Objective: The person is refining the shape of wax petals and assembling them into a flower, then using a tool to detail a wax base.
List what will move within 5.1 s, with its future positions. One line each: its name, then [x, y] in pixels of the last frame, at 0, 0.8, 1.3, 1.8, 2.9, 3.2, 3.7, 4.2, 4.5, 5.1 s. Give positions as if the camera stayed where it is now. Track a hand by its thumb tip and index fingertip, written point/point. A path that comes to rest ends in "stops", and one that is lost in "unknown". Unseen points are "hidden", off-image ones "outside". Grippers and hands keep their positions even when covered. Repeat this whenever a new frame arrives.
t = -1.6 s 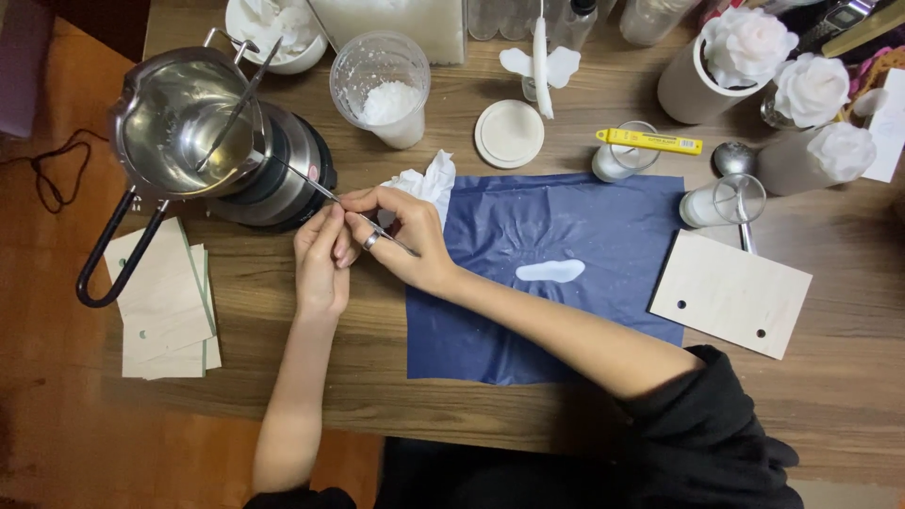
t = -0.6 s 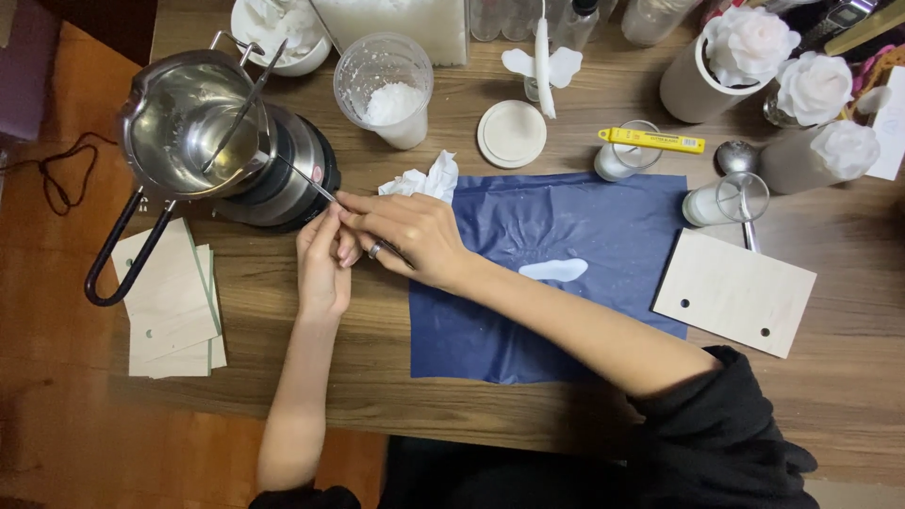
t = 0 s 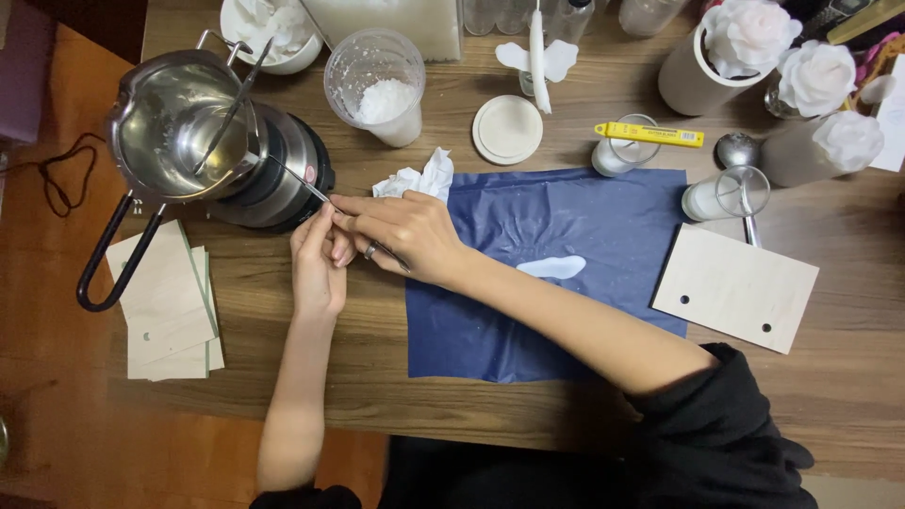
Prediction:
thin metal sculpting tool: [337, 208] [323, 197] [502, 169] [681, 257] [632, 276] [661, 282] stops
left hand: [324, 205]/[344, 225] [328, 210]/[341, 228] [331, 214]/[351, 218] [498, 233]/[525, 223] [499, 243]/[511, 246] stops
right hand: [356, 235]/[344, 227] [331, 215]/[329, 206] [460, 183]/[465, 172] [618, 247]/[618, 236] [607, 272]/[594, 273] [607, 268]/[595, 270] stops

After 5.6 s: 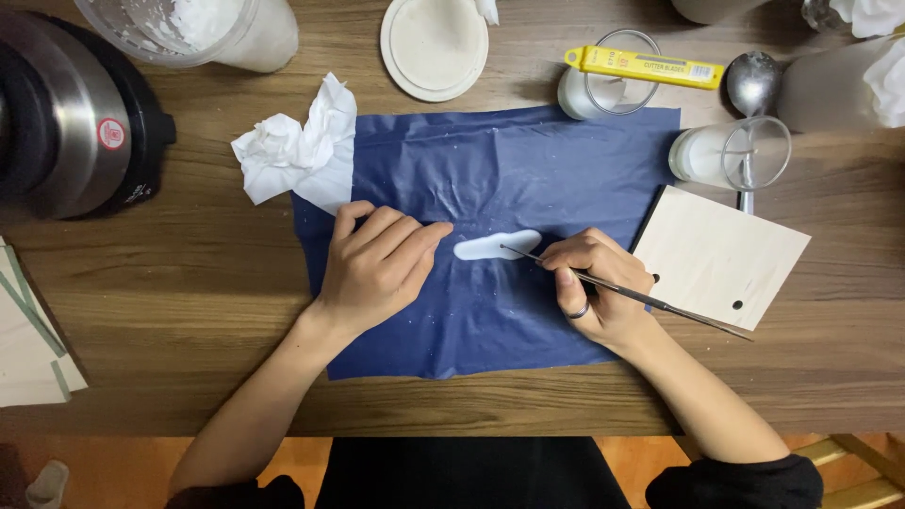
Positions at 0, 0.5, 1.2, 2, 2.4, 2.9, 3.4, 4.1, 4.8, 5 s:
thin metal sculpting tool: [626, 293] [624, 294] [619, 296] [611, 307] [606, 309] [602, 311] [591, 311] [585, 313] [580, 305] [582, 305]
right hand: [557, 268]/[544, 265] [556, 269]/[544, 266] [554, 269]/[543, 269] [549, 276]/[538, 274] [546, 276]/[535, 275] [544, 278]/[533, 277] [534, 276]/[528, 277] [526, 278]/[526, 278] [518, 274]/[519, 273] [516, 271]/[518, 272]

